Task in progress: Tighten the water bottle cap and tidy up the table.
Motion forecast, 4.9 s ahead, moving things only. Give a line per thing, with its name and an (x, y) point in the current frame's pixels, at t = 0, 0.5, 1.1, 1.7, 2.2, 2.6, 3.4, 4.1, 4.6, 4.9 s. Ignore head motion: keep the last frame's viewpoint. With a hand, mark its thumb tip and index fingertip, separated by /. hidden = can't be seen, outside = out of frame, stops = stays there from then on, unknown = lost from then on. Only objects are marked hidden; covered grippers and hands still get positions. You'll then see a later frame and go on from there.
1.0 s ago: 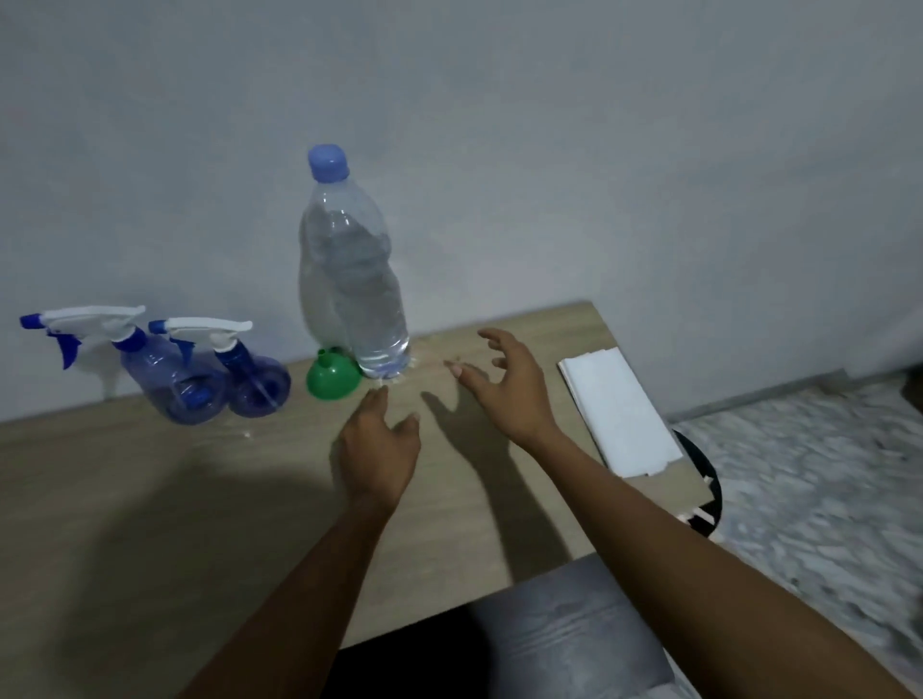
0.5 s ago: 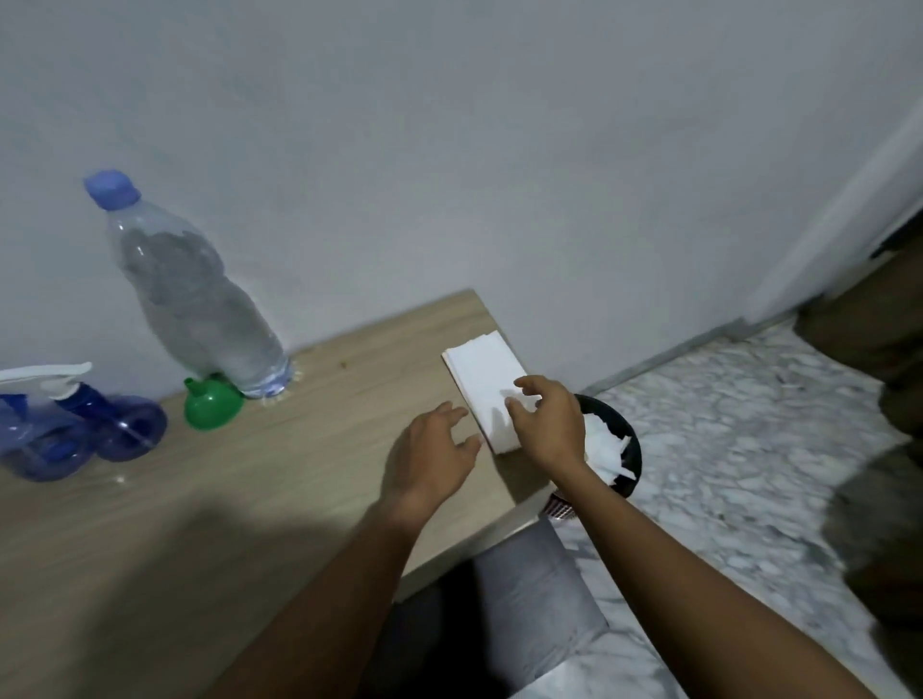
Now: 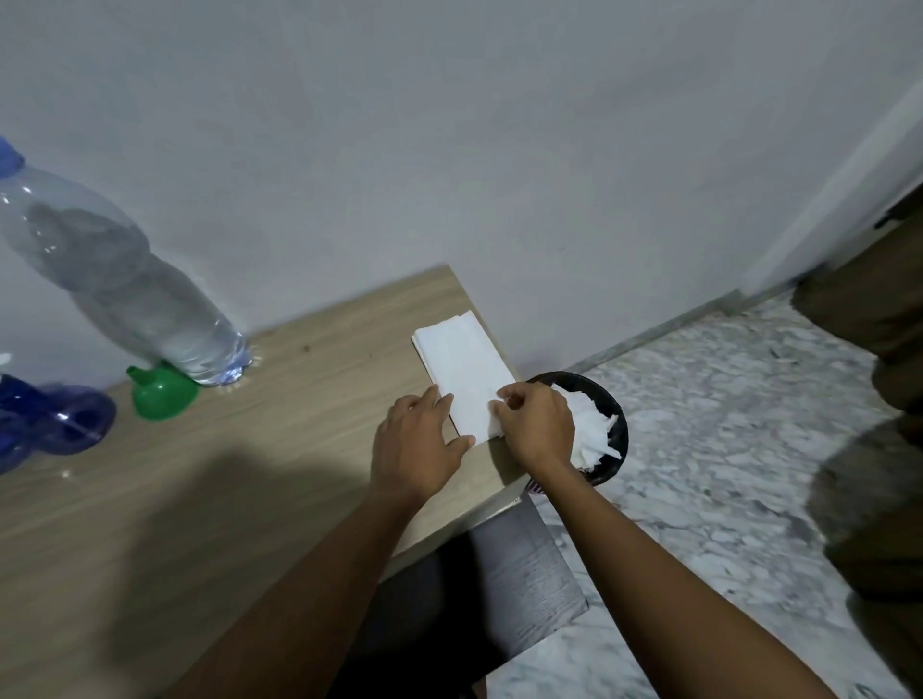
white paper towel sheet: (466, 375) (465, 373) (459, 363) (460, 354) (387, 387) (151, 461) (52, 507) outside (63, 501) (132, 455)
white folded paper towel sheet: hidden hidden hidden hidden (474, 440) (462, 405) stops
left hand: (470, 434)/(446, 394) (470, 433)/(445, 393) (479, 445)/(433, 375) (468, 448)/(454, 405) (361, 470)/(340, 420) (136, 557)/(110, 523) outside outside (45, 671)/outside (100, 649)/(52, 567)
right hand: (496, 399)/(501, 393) (493, 395)/(492, 406) (484, 375)/(479, 376) (469, 313)/(467, 303) (352, 354)/(349, 357) (100, 455)/(87, 458) (21, 573)/(58, 511) outside (81, 547)/(96, 497) (130, 485)/(155, 441)

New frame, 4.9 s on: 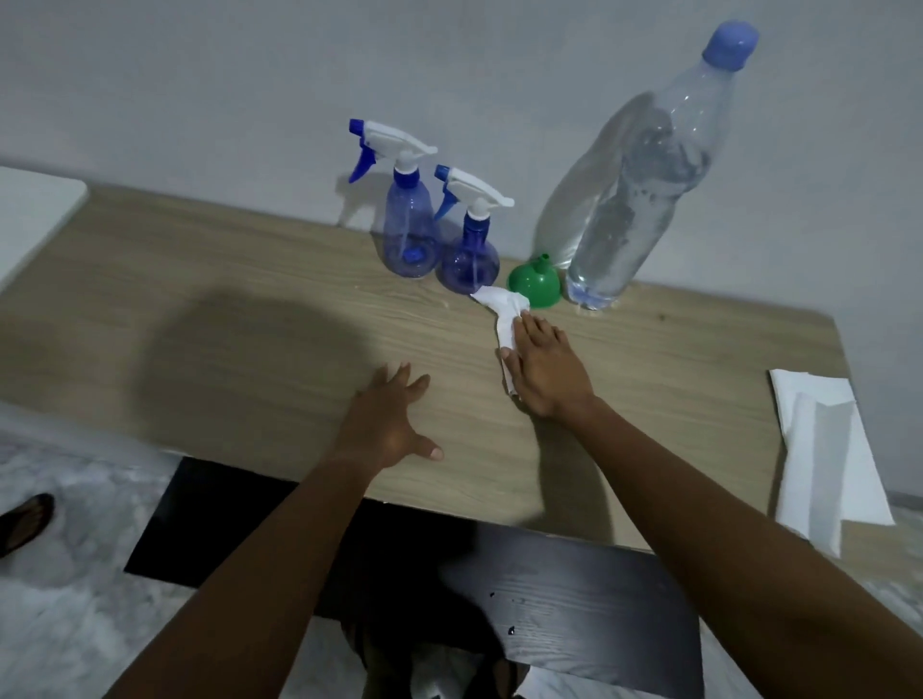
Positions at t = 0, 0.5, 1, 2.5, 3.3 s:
white paper towel sheet: (506, 323) (570, 331) (343, 372) (742, 455) (914, 481)
left hand: (444, 455)/(424, 369) (444, 455)/(426, 370) (294, 472)/(270, 399) (683, 488)/(664, 436) (842, 463)/(780, 416)
right hand: (507, 347)/(519, 321) (572, 367)/(581, 340) (356, 424)/(360, 384) (789, 461)/(764, 448) outside

